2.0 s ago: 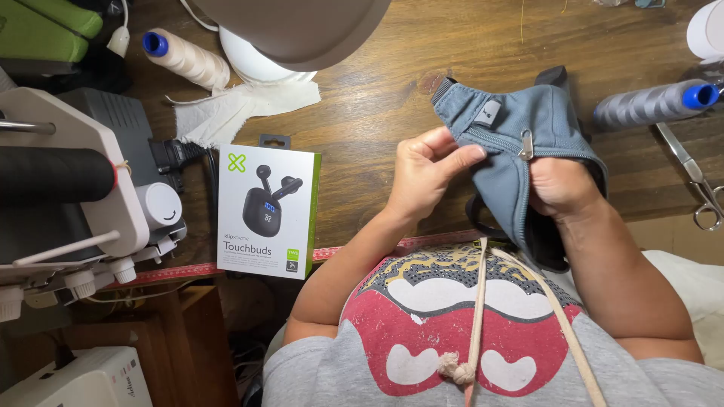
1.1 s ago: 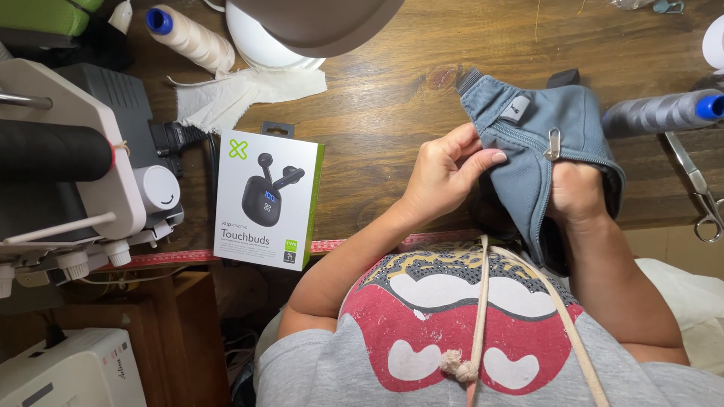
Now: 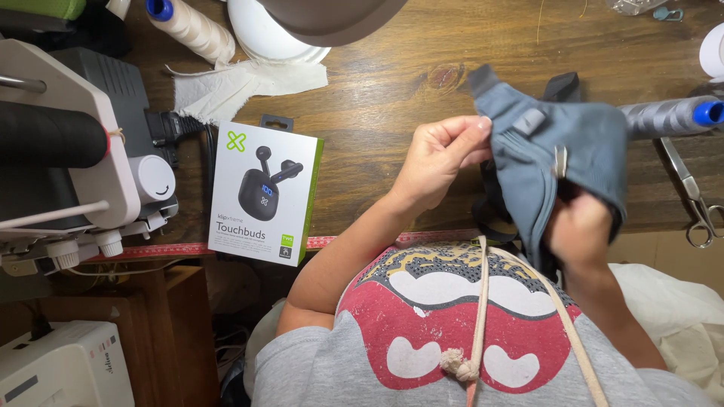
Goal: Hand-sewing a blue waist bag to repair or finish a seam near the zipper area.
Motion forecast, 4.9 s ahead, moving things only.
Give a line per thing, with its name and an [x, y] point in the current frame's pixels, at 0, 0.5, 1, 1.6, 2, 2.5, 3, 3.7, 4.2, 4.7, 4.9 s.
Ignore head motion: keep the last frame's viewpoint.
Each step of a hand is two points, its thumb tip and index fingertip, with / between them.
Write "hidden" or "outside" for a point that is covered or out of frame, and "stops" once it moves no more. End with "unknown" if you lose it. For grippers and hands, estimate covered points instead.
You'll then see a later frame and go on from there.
blue waist bag with black strap: [554, 158] [555, 174] [525, 154] [541, 153] [548, 154] [545, 152] [546, 148] [551, 152] stops
left hand: [484, 127]/[500, 128] [501, 119]/[483, 147] [464, 123]/[469, 133] [466, 127]/[467, 126] [479, 124]/[473, 118] [487, 124]/[480, 109] [484, 121]/[479, 105] [483, 119]/[478, 108] [484, 121]/[479, 107] [487, 125]/[482, 112] [488, 125]/[487, 110]
right hand: [524, 170]/[550, 136] [581, 256]/[573, 249] [492, 160]/[492, 163] [490, 151]/[489, 158] [490, 144]/[491, 151] [496, 137]/[497, 142] [496, 144]/[500, 147] stops

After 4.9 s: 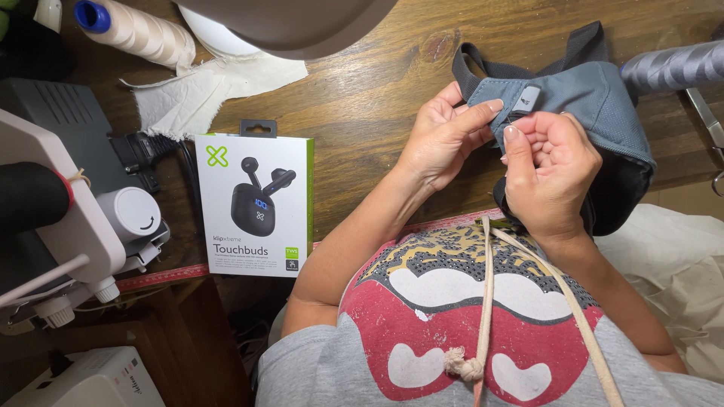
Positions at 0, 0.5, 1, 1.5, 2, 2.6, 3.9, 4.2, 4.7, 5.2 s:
blue waist bag with black strap: [574, 130] [575, 128] [548, 137] [548, 142] [519, 85] [456, 184] [475, 166] [469, 170] [452, 161] [452, 143]
left hand: [497, 106]/[494, 87] [501, 108]/[495, 86] [499, 109]/[492, 84] [531, 117]/[496, 63] [485, 17]/outside [500, 143]/[500, 107] [560, 132]/[547, 123] [556, 134]/[550, 134] [541, 141]/[528, 119] [534, 120]/[528, 99]
right hand: [513, 124]/[516, 130] [514, 125]/[518, 129] [533, 102]/[549, 93] [505, 29]/[510, 34] unknown

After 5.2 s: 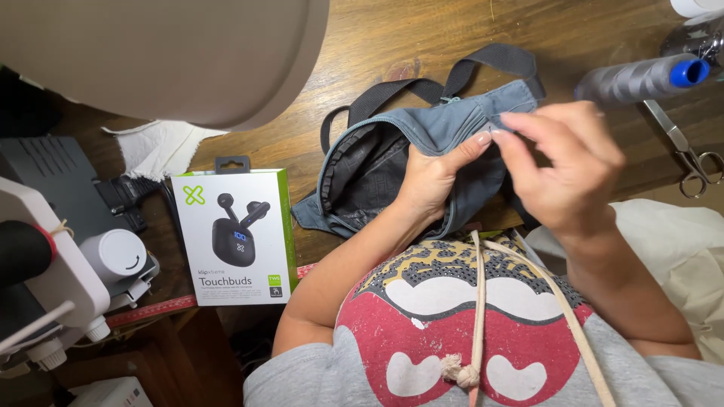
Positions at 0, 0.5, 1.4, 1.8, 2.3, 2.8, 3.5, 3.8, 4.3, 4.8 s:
blue waist bag with black strap: [413, 164] [408, 159] [410, 152] [410, 151] [417, 150] [412, 146] stops
sewing needle with thread: [493, 128] [503, 155] [520, 201] [619, 194] hidden hidden [508, 86] [504, 87] stops
left hand: [485, 140]/[480, 119] [484, 132]/[480, 114] [480, 119]/[480, 108] [478, 119]/[478, 108] [481, 111]/[475, 102] stops
right hand: [508, 119]/[515, 114] [498, 101]/[513, 119] [533, 212]/[536, 211] [644, 250]/[621, 232] unknown

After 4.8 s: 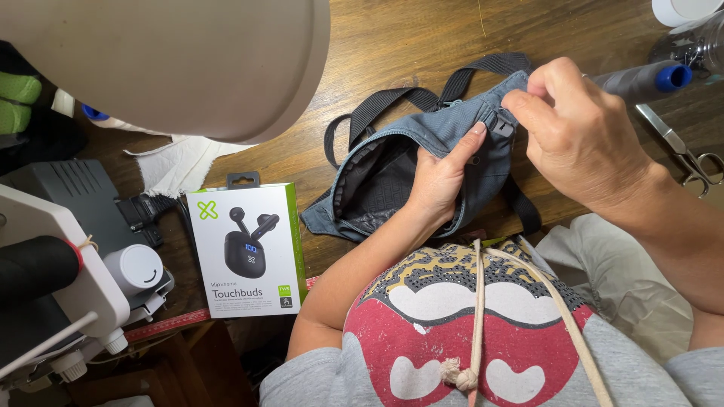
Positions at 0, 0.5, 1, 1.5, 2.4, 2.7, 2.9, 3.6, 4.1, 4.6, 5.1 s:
blue waist bag with black strap: [419, 162] [420, 162] [423, 162] [430, 164] [436, 162] stops
sewing needle with thread: [499, 106] [502, 108] [506, 111] [523, 104] [524, 105] [522, 97] hidden hidden hidden hidden hidden
left hand: [482, 127]/[481, 119] [487, 131]/[484, 123] [491, 134]/[487, 124] [478, 169]/[477, 178] [483, 161]/[488, 148] [486, 159]/[487, 149] [486, 160]/[484, 152] [488, 158]/[480, 157] [484, 154]/[471, 159] [480, 152]/[463, 162] [473, 154]/[455, 170]
right hand: [556, 104]/[524, 113] [536, 101]/[524, 118] [525, 88]/[518, 93] [534, 83]/[534, 86] [530, 90]/[530, 96] [531, 87]/[524, 87] [535, 99]/[522, 92] [501, 136]/[513, 100] [508, 120]/[517, 92] [513, 103]/[511, 94] [519, 102]/[515, 97]

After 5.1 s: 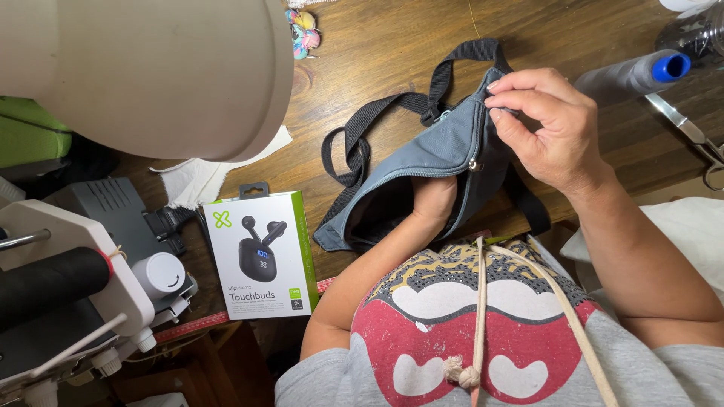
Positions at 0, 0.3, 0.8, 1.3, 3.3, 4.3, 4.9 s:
blue waist bag with black strap: [425, 164] [423, 168] [418, 170] [425, 176] [445, 170] [466, 160] [476, 155]
left hand: [466, 155]/[448, 172] [464, 152]/[445, 173] [443, 165]/[436, 182] [301, 255]/[308, 250] [438, 248]/[428, 236] [379, 169]/[358, 146] [402, 176]/[382, 141]
right hand: [494, 105]/[490, 100] [490, 107]/[481, 105] [493, 115]/[494, 121] [489, 123]/[490, 134] [437, 151]/[432, 135] [456, 153]/[448, 143] [457, 145]/[450, 134]

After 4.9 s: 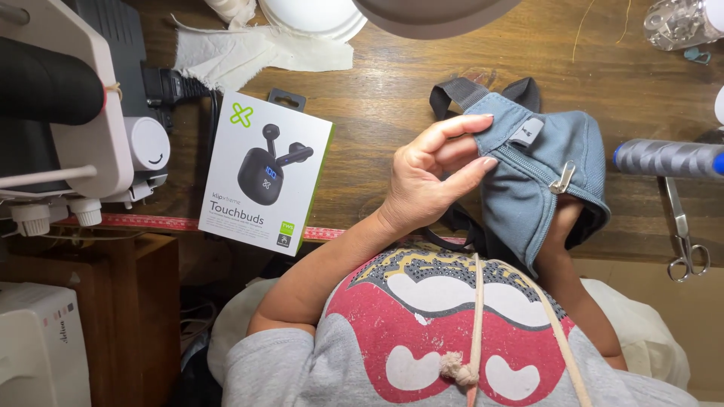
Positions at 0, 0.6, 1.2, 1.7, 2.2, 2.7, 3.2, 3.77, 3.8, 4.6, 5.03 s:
blue waist bag with black strap: [539, 175] [543, 175] [549, 177] [548, 174] [551, 177] [549, 177] [550, 176] stops
left hand: [491, 164]/[487, 120] [493, 158]/[487, 123] [503, 163]/[501, 127] [501, 159]/[496, 124] [506, 164]/[504, 133] [503, 162]/[499, 128] [503, 161]/[499, 126] [514, 165]/[513, 137] [514, 163]/[514, 136] [515, 157]/[513, 127] [526, 158]/[494, 130]
right hand: [503, 159]/[498, 146] [509, 151]/[505, 138] [513, 151]/[510, 137] [514, 153]/[513, 138] [516, 154]/[515, 138] [523, 157]/[522, 140] [524, 158]/[524, 141] [523, 161]/[524, 144] [523, 162]/[524, 144] [526, 180]/[531, 150] [608, 209]/[611, 203]

